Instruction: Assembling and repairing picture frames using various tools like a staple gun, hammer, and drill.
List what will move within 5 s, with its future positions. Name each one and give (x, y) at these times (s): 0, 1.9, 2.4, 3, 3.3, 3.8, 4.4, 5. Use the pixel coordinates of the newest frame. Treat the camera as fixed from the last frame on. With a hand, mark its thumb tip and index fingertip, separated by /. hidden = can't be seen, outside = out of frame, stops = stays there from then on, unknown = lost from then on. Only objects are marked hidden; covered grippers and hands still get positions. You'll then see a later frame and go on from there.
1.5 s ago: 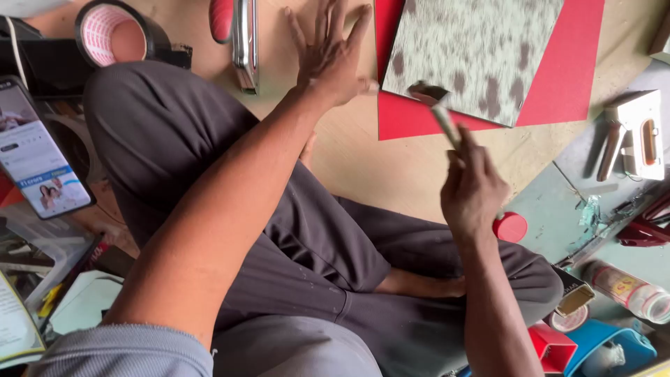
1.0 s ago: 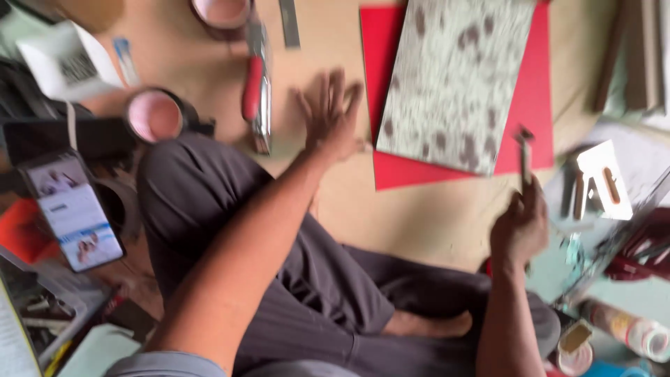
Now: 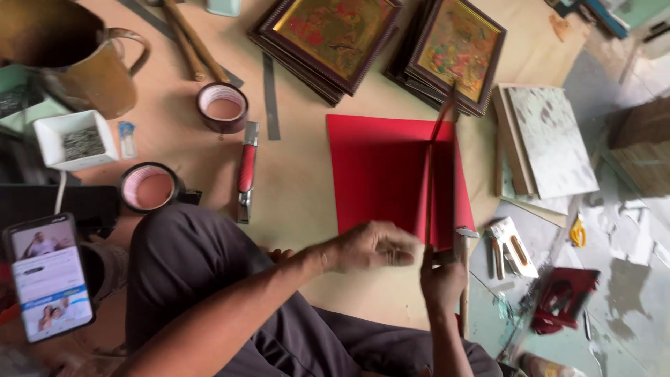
red sheet: (393, 178) (393, 178) (393, 178) (393, 178) (393, 178) (393, 178) (391, 180) (380, 206)
dark frame with gold picture: hidden outside outside outside outside (429, 174) (415, 199) (384, 205)
left hand: (406, 257)/(420, 244) outside outside outside outside (396, 154)/(416, 183) (357, 165)/(365, 138) (332, 197)/(332, 171)

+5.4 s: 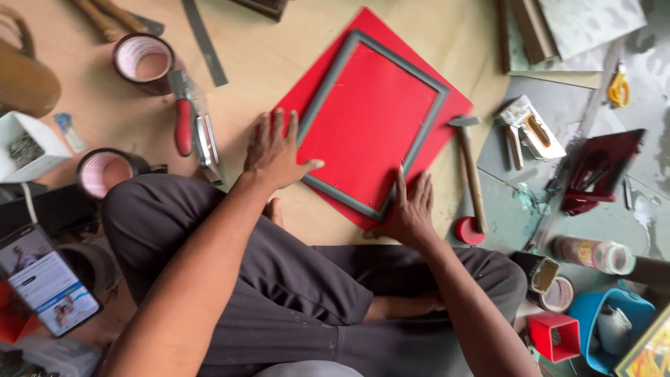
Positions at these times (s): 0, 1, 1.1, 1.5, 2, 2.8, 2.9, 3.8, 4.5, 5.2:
red sheet: (368, 120) (350, 117) (348, 124) (352, 116) (369, 109) (408, 114) stops
dark frame with gold picture: (370, 124) (354, 119) (353, 124) (359, 117) (373, 115) (374, 120) (370, 118) (375, 118) (314, 118) (401, 112)
speckled backing board: (588, 21) (588, 21) (588, 21) (588, 21) (588, 21) outside outside (575, 2) (337, 115) (308, 120)
left hand: (322, 163)/(293, 109) (320, 208)/(308, 145) (315, 207)/(309, 153) (309, 205)/(311, 154) (331, 185)/(323, 146) (322, 161)/(303, 131) (322, 162)/(302, 133) (319, 159)/(291, 119) (309, 149)/(291, 134) (327, 202)/(302, 146)
right hand: (368, 234)/(406, 166) (424, 197)/(435, 166) (389, 218)/(400, 184) (392, 219)/(398, 185) (415, 191)/(424, 172) (563, 83)/(561, 70) (558, 75)/(553, 74) (589, 84)/(583, 83) (381, 178)/(375, 177) (396, 181)/(411, 157)

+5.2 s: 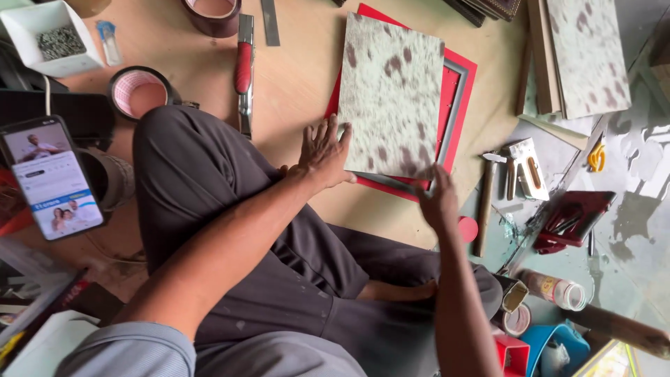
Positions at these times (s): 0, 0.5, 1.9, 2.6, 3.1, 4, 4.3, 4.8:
speckled backing board: (390, 96) (399, 103) (412, 105) (407, 106) (404, 98) (405, 100) (403, 104) (403, 108)
left hand: (355, 182)/(348, 122) (347, 177)/(348, 125) (346, 164)/(343, 131) (341, 147)/(340, 123) (342, 159)/(332, 125) (343, 157)/(334, 125) (339, 156)/(334, 124) (358, 171)/(358, 131)

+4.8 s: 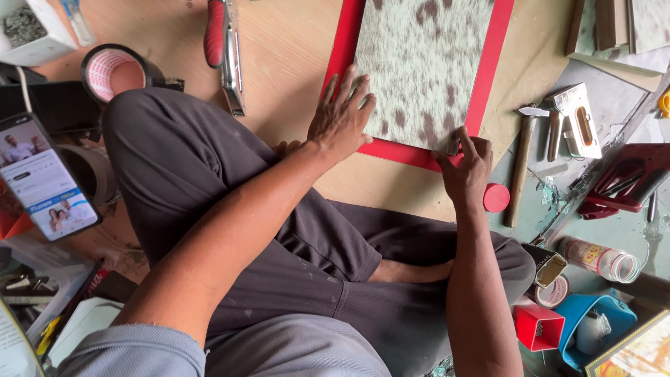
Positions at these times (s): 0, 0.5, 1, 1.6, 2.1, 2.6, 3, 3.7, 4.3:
speckled backing board: (421, 65) (419, 63) (425, 48) (420, 58) (423, 42) (417, 66) (419, 70) (420, 108) (395, 90)
left hand: (371, 141)/(370, 95) (372, 143)/(374, 97) (371, 136)/(376, 91) (365, 116)/(376, 94) (364, 114)/(377, 92) (370, 135)/(376, 93) (372, 138)/(375, 96) (382, 145)/(391, 97) (361, 144)/(358, 97)
right hand: (433, 155)/(461, 129) (433, 158)/(460, 129) (435, 105)/(464, 70) outside (508, 36)/(545, 7) (520, 141)/(572, 115) (547, 135)/(583, 115) (609, 246)/(619, 240) (607, 340)/(597, 323)

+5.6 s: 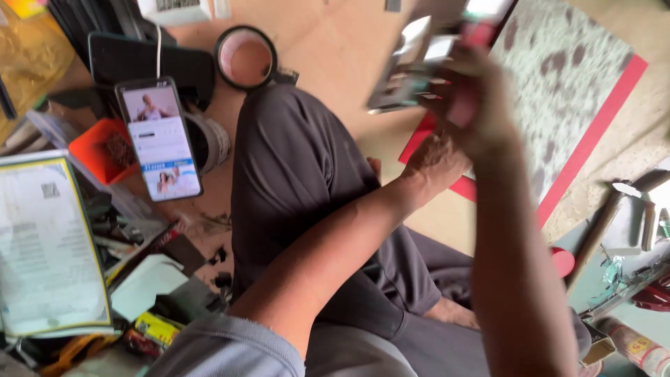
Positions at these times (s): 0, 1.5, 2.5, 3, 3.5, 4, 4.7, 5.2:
speckled backing board: (555, 94) (504, 135) (521, 123) (525, 139) (529, 143) (523, 153) (523, 143) (527, 135)
red-handled staple gun: (440, 63) (528, 239) (531, 237) (500, 250) (476, 220) (480, 212) (462, 214) (608, 259)
left hand: (452, 149)/(471, 138) (456, 174)/(470, 132) (456, 172)/(482, 130) (439, 169)/(468, 138) (441, 160)/(471, 135) (448, 146)/(471, 130) (441, 173)/(463, 144) (445, 177)/(465, 143)
right hand: (456, 74)/(444, 55) (524, 241)/(515, 252) (522, 230)/(515, 243) (491, 241)/(479, 250) (467, 211)/(462, 226) (468, 208)/(463, 227) (452, 210)/(446, 224) (603, 251)/(605, 252)

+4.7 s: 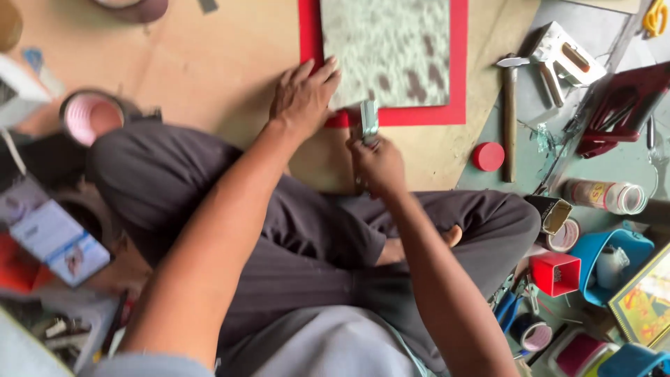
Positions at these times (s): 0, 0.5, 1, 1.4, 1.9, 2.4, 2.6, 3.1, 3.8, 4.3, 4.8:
wooden-handled hammer: (510, 115) (510, 115) (510, 115) (498, 122) (513, 114) (488, 117) (485, 129) (405, 123) (402, 115) (529, 141) (535, 150)
speckled backing board: (387, 47) (388, 37) (392, 50) (380, 66) (386, 68) (393, 76) (388, 74) (390, 74) (389, 76) (393, 70) (391, 54)
red-handled staple gun: (363, 141) (500, 115) (510, 35) (495, 58) stops
left hand: (333, 113)/(337, 75) (340, 115)/(340, 74) (343, 115)/(336, 73) (335, 113)/(330, 72) (325, 115)/(327, 75) (330, 113)/(328, 77) (328, 97)/(329, 72) (332, 118)/(333, 76) (332, 108)/(340, 77) (339, 111)/(340, 77) (339, 110)/(344, 74)
right hand: (355, 143)/(359, 158) (503, 111)/(508, 111) (521, 5)/(528, 6) (496, 118)/(513, 102) (510, 125)/(510, 112) (469, 125)/(470, 115) (469, 122)/(478, 114) (412, 129)/(411, 116) (407, 136)/(415, 131) (525, 149)/(538, 145) (489, 172)/(511, 147)

